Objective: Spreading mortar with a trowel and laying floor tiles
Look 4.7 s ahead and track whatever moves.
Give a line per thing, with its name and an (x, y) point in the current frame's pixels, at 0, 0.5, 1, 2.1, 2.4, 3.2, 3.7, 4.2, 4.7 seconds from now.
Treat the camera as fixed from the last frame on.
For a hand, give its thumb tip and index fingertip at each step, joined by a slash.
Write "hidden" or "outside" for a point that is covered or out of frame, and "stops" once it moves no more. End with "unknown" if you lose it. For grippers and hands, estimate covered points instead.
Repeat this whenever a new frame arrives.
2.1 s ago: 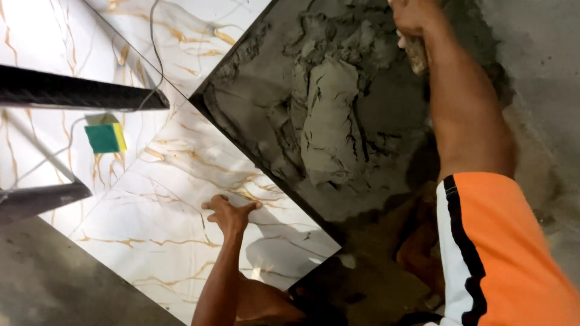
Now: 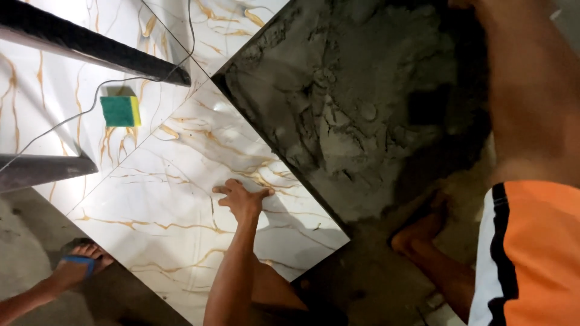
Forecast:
wooden-handled mortar trowel: hidden (354, 69) (356, 170) (311, 114) (357, 151) (308, 105) (412, 113) (271, 107) (351, 21)

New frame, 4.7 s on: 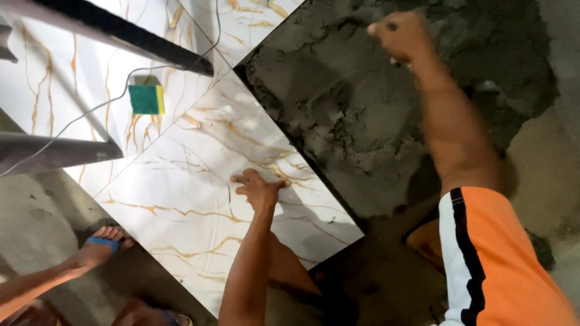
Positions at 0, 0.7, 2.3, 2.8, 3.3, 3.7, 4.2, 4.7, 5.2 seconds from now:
wooden-handled mortar trowel: (376, 16) (446, 19) (541, 138) (453, 110) (372, 85) (421, 28) outside (456, 1) outside
left hand: (290, 183)/(250, 176) (292, 181)/(259, 171) (289, 183)/(256, 177) (289, 181)/(258, 172) (288, 181)/(252, 176) (289, 180)/(252, 174) (291, 178)/(250, 173) (288, 176)/(259, 168) (291, 178)/(247, 170)
right hand: (372, 28)/(383, 39) outside (535, 144)/(551, 164) unknown

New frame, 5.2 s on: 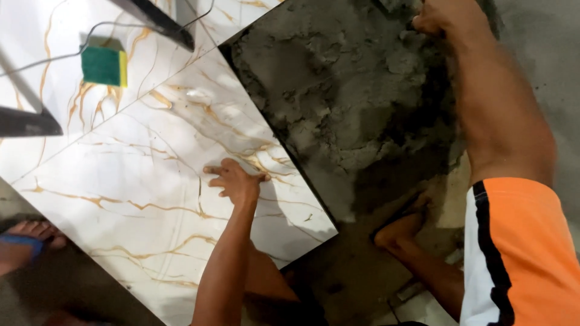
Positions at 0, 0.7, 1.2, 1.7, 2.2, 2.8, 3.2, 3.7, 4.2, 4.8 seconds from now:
wooden-handled mortar trowel: (408, 9) (338, 45) (295, 85) (293, 37) (302, 77) (345, 152) (366, 200) (329, 169) (303, 128) (444, 172)
left hand: (270, 176)/(222, 165) (257, 169)/(234, 165) (250, 175)/(234, 166) (251, 176)/(232, 167) (267, 179)/(231, 169) (265, 179)/(229, 169) (264, 184)/(230, 172) (265, 183)/(231, 170) (269, 181)/(231, 167) (272, 181)/(228, 168)
right hand: (418, 20)/(428, 24) (350, 59)/(353, 51) (307, 104)/(309, 87) (352, 30)/(321, 17) (339, 86)/(317, 77) (362, 181)/(362, 163) (380, 219)/(378, 198) (332, 193)/(329, 173) (313, 150)/(309, 126) (438, 175)/(448, 169)

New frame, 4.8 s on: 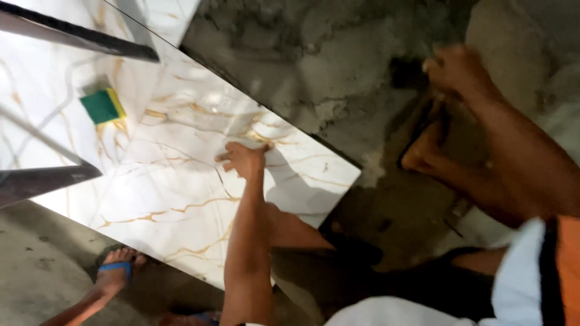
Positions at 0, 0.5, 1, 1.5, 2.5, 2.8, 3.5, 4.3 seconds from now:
wooden-handled mortar trowel: (431, 62) (391, 60) (275, 45) outside outside outside outside (452, 8)
right hand: (425, 67)/(436, 56) (398, 53)/(393, 67) (290, 55)/(295, 40) outside outside outside/(420, 8) outside (452, 5)/(451, 28)

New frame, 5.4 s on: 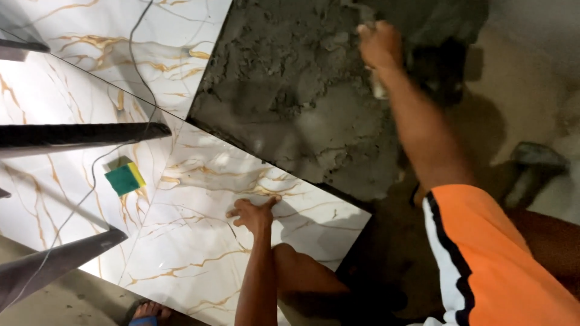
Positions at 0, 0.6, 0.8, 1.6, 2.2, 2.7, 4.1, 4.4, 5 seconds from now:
wooden-handled mortar trowel: (365, 20) (296, 52) (300, 44) (365, 78) (425, 60) (367, 94) (279, 152) (379, 146) (251, 158)
right hand: (361, 28)/(369, 32) (298, 64)/(306, 58) (301, 56)/(306, 54) (369, 93)/(378, 92) (424, 74)/(444, 67) (382, 102)/(384, 103) (288, 164)/(295, 150) (379, 158)/(385, 152) (248, 167)/(257, 154)

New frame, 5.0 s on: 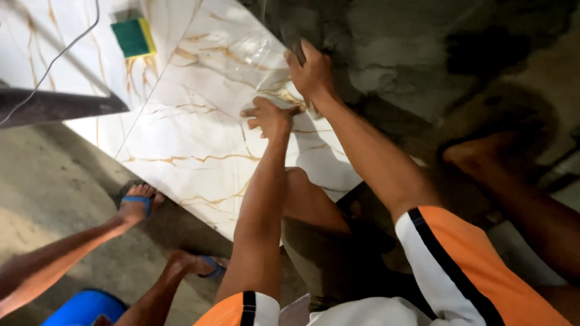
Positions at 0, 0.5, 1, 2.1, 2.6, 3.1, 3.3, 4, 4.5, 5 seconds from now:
wooden-handled mortar trowel: (292, 43) (267, 28) (290, 53) (373, 113) (392, 103) (379, 88) (378, 91) (379, 62) outside outside
right hand: (287, 52)/(299, 42) (259, 39)/(278, 20) (284, 66)/(298, 50) (380, 135)/(388, 118) (409, 117)/(412, 96) (399, 95)/(401, 79) (395, 102)/(400, 89) (399, 74)/(409, 64) (453, 5)/outside (443, 2)/outside

